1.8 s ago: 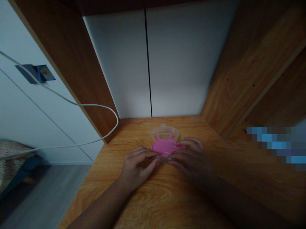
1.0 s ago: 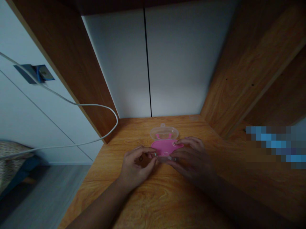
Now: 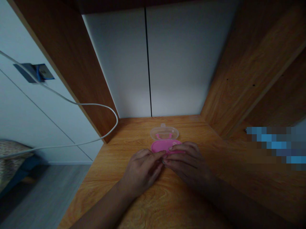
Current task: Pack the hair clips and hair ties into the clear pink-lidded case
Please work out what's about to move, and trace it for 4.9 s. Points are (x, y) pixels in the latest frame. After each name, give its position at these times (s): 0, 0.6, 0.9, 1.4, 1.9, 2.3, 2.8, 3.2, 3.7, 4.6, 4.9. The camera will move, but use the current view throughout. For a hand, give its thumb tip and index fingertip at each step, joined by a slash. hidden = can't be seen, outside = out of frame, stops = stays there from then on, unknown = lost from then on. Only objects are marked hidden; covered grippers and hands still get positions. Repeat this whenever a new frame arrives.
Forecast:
small pale hair ties: (164, 160) (164, 160) (163, 159) (164, 162) (165, 162) (164, 161) (163, 162) (164, 163) (167, 161) (179, 148) (179, 150)
left hand: (161, 165)/(166, 153) (161, 163)/(165, 152) (160, 162)/(165, 152) (160, 163)/(165, 153) (162, 162)/(164, 156) (163, 163)/(166, 156) (165, 166)/(167, 156) (163, 163)/(166, 155) (161, 161)/(164, 154) (136, 153)/(138, 153) (138, 153)/(139, 155)
right hand: (169, 162)/(164, 163) (171, 161)/(166, 161) (171, 160)/(166, 161) (167, 161)/(164, 160) (170, 164)/(170, 165) (169, 162)/(167, 161) (169, 164)/(165, 162) (166, 166)/(164, 162) (169, 162)/(168, 159) (181, 149)/(179, 147) (184, 147)/(181, 146)

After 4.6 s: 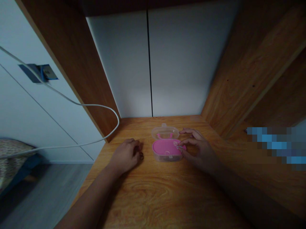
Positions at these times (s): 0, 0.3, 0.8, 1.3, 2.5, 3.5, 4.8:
small black hair tie: (142, 157) (142, 157) (143, 159) hidden (168, 165) (181, 150) (169, 162)
small black hair tie: (142, 153) hidden hidden hidden hidden (158, 151) (162, 163)
left hand: (137, 152)/(140, 152) (140, 152)/(140, 154) (141, 156)/(143, 157) (142, 145)/(143, 147) (168, 167)/(163, 165) (157, 153)/(153, 152) (166, 163)/(164, 162)
right hand: (182, 149)/(179, 147) (185, 147)/(182, 146) (186, 146)/(182, 146) (186, 150)/(181, 149) (169, 167)/(169, 163) (181, 151)/(183, 150) (173, 162)/(170, 161)

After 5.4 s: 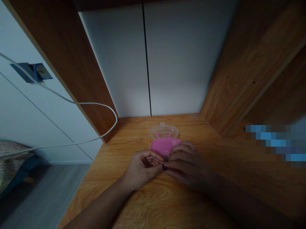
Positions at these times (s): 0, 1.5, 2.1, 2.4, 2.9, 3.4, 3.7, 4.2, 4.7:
clear plastic case with pink handle: (165, 142) (170, 149) (165, 146) (164, 144) (165, 149) (163, 152) (162, 155) (163, 158) (164, 158)
pink oval inner tray: (164, 146) (170, 155) (166, 149) (165, 149) (165, 148) (163, 150) (162, 153) (163, 156) (164, 157)
small black hair tie: (164, 167) (171, 148) (164, 145) (161, 144) (160, 145) (159, 146) (157, 148) (158, 151) hidden
left hand: (167, 167)/(163, 164) (164, 169)/(158, 142) (159, 162)/(153, 138) (157, 161)/(149, 134) (158, 160)/(148, 133) (163, 167)/(152, 137) (165, 167)/(157, 140) (166, 169)/(161, 144) (165, 169)/(162, 146)
right hand: (167, 170)/(164, 166) (173, 149)/(174, 148) (176, 143)/(181, 127) (170, 160)/(181, 125) (170, 158)/(168, 142) (168, 162)/(166, 148) (166, 164)/(163, 151) (163, 176)/(160, 150) (163, 175)/(158, 151)

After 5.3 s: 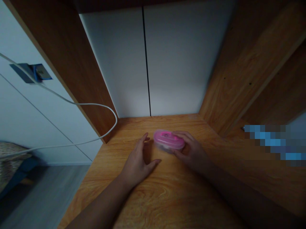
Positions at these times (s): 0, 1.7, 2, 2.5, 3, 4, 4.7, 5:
clear plastic case with pink handle: (169, 142) (211, 124) stops
pink oval inner tray: (169, 140) (212, 122) stops
left hand: (158, 159)/(148, 134) (180, 189)/(172, 200) (149, 149)/(142, 159) (146, 157)/(147, 162) stops
right hand: (174, 148)/(171, 134) (184, 140)/(185, 139) (184, 140)/(191, 146) (183, 155)/(192, 163) (182, 155)/(192, 162) (184, 159)/(192, 166) stops

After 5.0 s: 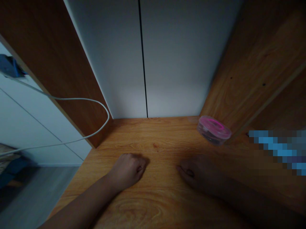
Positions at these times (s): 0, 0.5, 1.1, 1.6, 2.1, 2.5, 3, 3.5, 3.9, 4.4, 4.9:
clear plastic case with pink handle: (214, 130) (214, 130) (214, 130) (214, 130) (214, 130) (214, 130) (214, 130) (214, 130) (208, 126) (206, 127) (167, 154)
pink oval inner tray: (215, 128) (215, 128) (215, 128) (215, 128) (215, 128) (215, 128) (215, 128) (215, 128) (209, 123) (207, 125) (167, 151)
left hand: (140, 166)/(137, 173) (140, 166)/(137, 173) (140, 166)/(138, 173) (139, 167)/(137, 173) (140, 166)/(137, 173) (140, 166)/(137, 172) (140, 166)/(137, 172) (139, 166)/(137, 172) (140, 165)/(138, 173) (139, 165)/(137, 172) (154, 171)/(148, 155)
right hand: (180, 170)/(191, 178) (181, 170)/(192, 178) (181, 170)/(191, 179) (180, 169)/(190, 178) (181, 169)/(191, 178) (180, 169)/(191, 178) (180, 165)/(188, 174) (189, 141)/(193, 146) (205, 135)/(209, 122) (211, 132)/(211, 123) (183, 162)/(172, 153)

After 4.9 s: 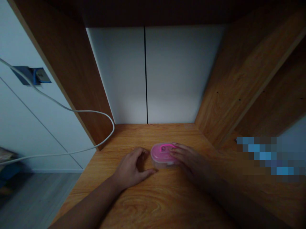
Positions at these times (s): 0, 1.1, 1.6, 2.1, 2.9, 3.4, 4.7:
clear plastic case with pink handle: (165, 156) (162, 166) (163, 167) (161, 164) (165, 158) (166, 159) (165, 156)
pink oval inner tray: (165, 153) (163, 164) (163, 166) (161, 162) (166, 158) (166, 159) (119, 145)
small pale hair ties: hidden hidden hidden hidden (176, 159) (177, 160) (125, 152)
small black hair tie: (164, 149) hidden hidden hidden (162, 154) (163, 154) (121, 141)
left hand: (154, 171)/(148, 157) (167, 187)/(159, 153) (167, 186)/(162, 164) (160, 182)/(155, 149) (156, 173)/(145, 139) (157, 176)/(154, 147) (109, 138)/(121, 133)
right hand: (179, 162)/(169, 155) (175, 171)/(164, 160) (175, 173)/(162, 163) (176, 172)/(169, 159) (173, 169)/(172, 145) (174, 168)/(174, 145) (174, 167)/(173, 167)

